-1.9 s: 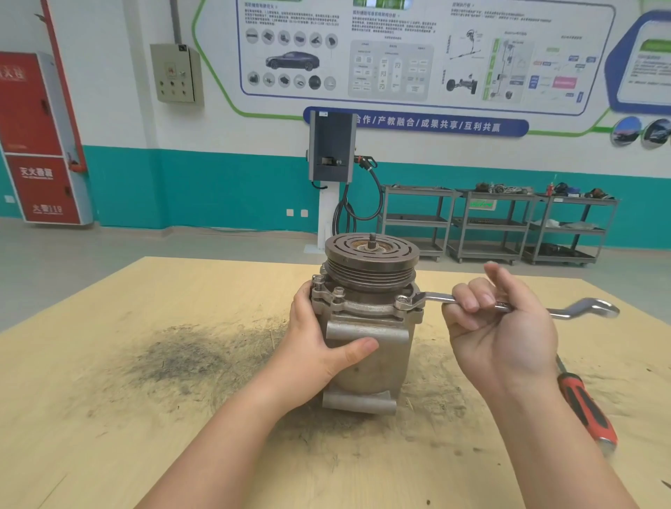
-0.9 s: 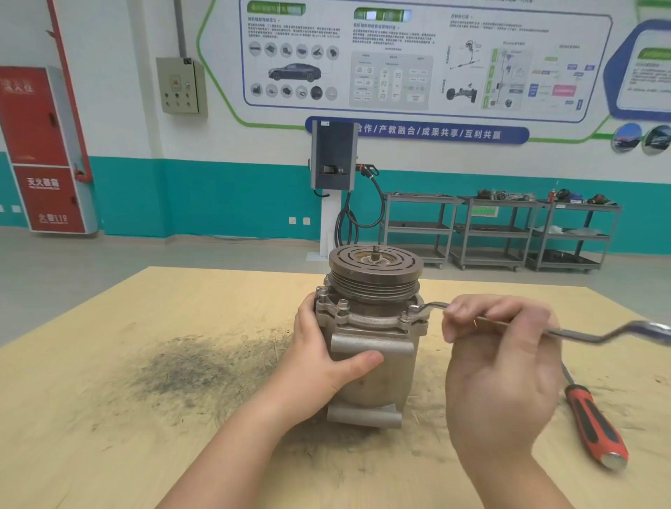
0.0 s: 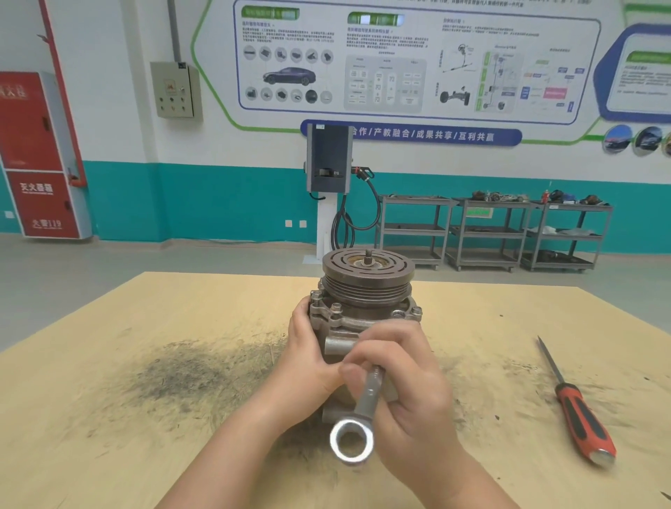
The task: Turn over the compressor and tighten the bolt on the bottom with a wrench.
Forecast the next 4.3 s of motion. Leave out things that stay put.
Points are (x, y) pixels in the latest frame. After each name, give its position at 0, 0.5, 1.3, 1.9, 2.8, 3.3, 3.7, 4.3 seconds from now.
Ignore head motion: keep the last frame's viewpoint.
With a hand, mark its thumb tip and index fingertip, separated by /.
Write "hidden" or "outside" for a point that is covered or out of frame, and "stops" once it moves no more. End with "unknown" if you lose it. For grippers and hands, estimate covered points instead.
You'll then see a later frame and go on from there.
silver offset ring wrench: (372, 386) (499, 323) (515, 328) (521, 337) (373, 384) (517, 330) (494, 313) (383, 386)
left hand: (366, 348)/(318, 288) (376, 358)/(323, 286) (378, 355)/(317, 282) (379, 355)/(317, 283) (350, 325)/(316, 293) (378, 358)/(319, 284) (378, 359)/(316, 284) (369, 353)/(314, 288)
right hand: (356, 351)/(352, 352) (489, 311)/(493, 326) (477, 314)/(474, 329) (480, 312)/(458, 328) (356, 342)/(352, 354) (485, 311)/(470, 317) (482, 295)/(476, 289) (362, 348)/(362, 340)

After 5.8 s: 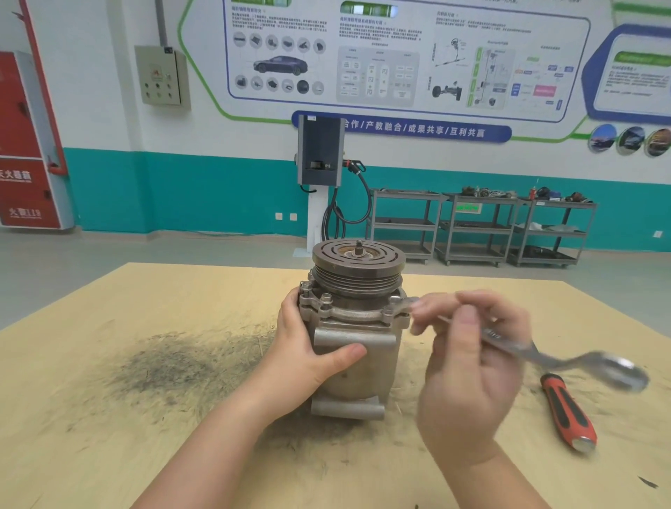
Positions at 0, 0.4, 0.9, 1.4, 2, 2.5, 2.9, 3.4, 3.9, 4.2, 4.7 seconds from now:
metal compressor with pulley: (354, 330) (354, 330) (354, 331) (355, 330) (353, 330) (356, 331) (355, 331) (353, 328) (332, 330) (328, 328) (322, 328)
silver offset ring wrench: (503, 342) (494, 311) (484, 298) (493, 324) (421, 375) (518, 321) (494, 312) (475, 309) (475, 309) (459, 309) (472, 306)
left hand: (364, 348)/(309, 276) (366, 347)/(309, 275) (366, 348)/(309, 277) (367, 348)/(309, 277) (370, 346)/(314, 281) (357, 342)/(297, 273) (343, 310)/(315, 260) (354, 319)/(321, 264) (354, 309)/(254, 264) (332, 323)/(298, 268) (272, 277)/(291, 273)
right hand: (460, 302)/(454, 289) (463, 301)/(471, 282) (458, 292)/(466, 273) (460, 310)/(472, 297) (376, 335)/(372, 329) (479, 298)/(491, 282) (466, 304)/(476, 286) (464, 300)/(473, 297) (457, 294)/(467, 290) (429, 299)/(438, 289) (441, 298)/(445, 285)

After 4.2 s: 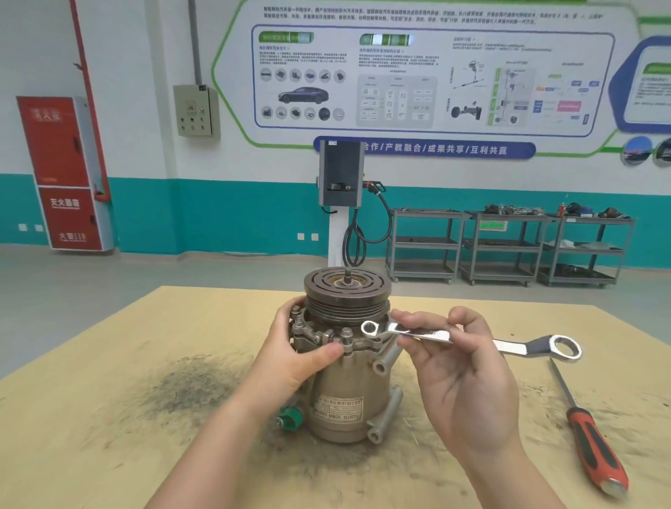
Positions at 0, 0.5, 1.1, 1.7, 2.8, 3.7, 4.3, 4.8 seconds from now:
silver offset ring wrench: (470, 341) (482, 339) (481, 332) (410, 416) (446, 292) (462, 285) (474, 337) (480, 293)
left hand: (347, 352)/(316, 297) (291, 308)/(310, 302) (356, 357)/(281, 284) (373, 370)/(289, 291) (369, 355)/(292, 286) (364, 360)/(290, 287) stops
right hand: (441, 330)/(448, 321) (452, 329)/(455, 317) (455, 316)/(456, 312) (377, 354)/(365, 374) (432, 275)/(434, 276) (460, 274)/(447, 287) (440, 313)/(427, 320) (461, 277)/(449, 278)

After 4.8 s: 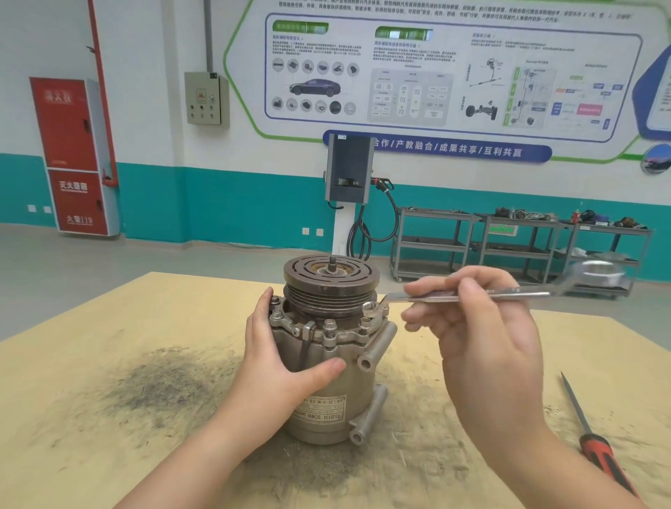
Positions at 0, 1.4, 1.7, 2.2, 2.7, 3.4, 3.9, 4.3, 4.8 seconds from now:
silver offset ring wrench: (488, 295) (450, 341) (460, 302) (440, 303) (424, 392) (458, 312) (452, 325) (307, 407) (446, 320)
left hand: (345, 369)/(273, 280) (339, 361)/(270, 279) (343, 365)/(260, 283) (339, 368)/(258, 282) (345, 364)/(264, 284) (328, 354)/(267, 281) (332, 353)/(267, 280) (323, 355)/(268, 283) (330, 353)/(267, 281)
right hand: (465, 274)/(450, 274) (425, 314)/(415, 302) (451, 281)/(451, 279) (432, 285)/(428, 285) (378, 354)/(370, 349) (444, 287)/(444, 275) (442, 297)/(427, 302) (294, 357)/(299, 347) (450, 301)/(416, 302)

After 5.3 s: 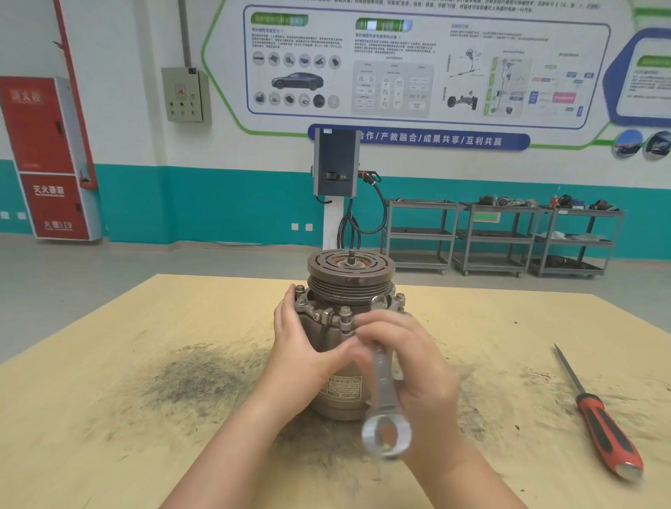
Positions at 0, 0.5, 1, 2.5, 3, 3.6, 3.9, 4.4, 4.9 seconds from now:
silver offset ring wrench: (383, 373) (463, 302) (420, 370) (481, 314) (466, 303) (386, 367) (479, 314) (468, 335) (469, 301)
right hand: (355, 341)/(352, 328) (460, 287)/(443, 293) (377, 326)/(364, 331) (453, 289)/(451, 280) (465, 285)/(450, 286) (356, 334)/(353, 328) (462, 295)/(458, 292) (464, 309)/(457, 314) (465, 275)/(451, 281)

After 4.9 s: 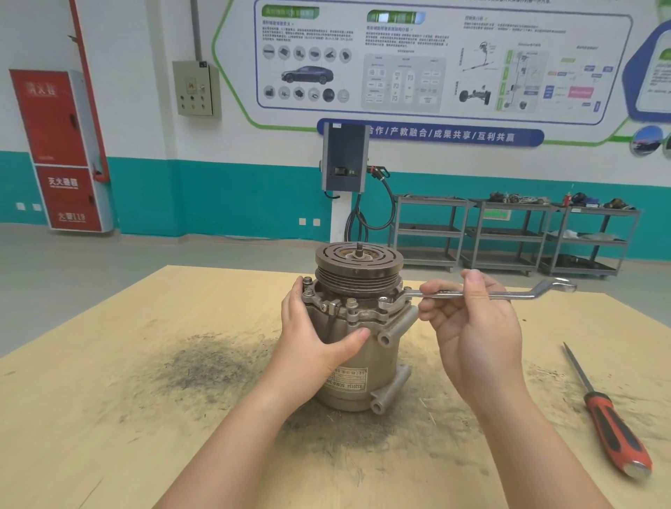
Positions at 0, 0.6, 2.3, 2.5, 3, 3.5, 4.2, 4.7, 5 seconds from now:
silver offset ring wrench: (477, 295) (339, 383) (441, 306) (496, 285) (454, 281) (467, 288) (338, 358) (474, 283) (456, 284)
left hand: (371, 332)/(304, 266) (342, 324)/(300, 271) (369, 331)/(302, 265) (365, 333)/(298, 264) (366, 333)/(299, 264) (366, 333)/(301, 265) (340, 317)/(306, 275) (367, 333)/(302, 265) (365, 332)/(302, 264)
right hand: (474, 269)/(459, 275) (316, 353)/(332, 341) (388, 275)/(372, 289) (481, 271)/(459, 280) (439, 265)/(428, 280) (442, 285)/(461, 293) (347, 333)/(355, 345) (459, 263)/(445, 280) (444, 268)/(439, 284)

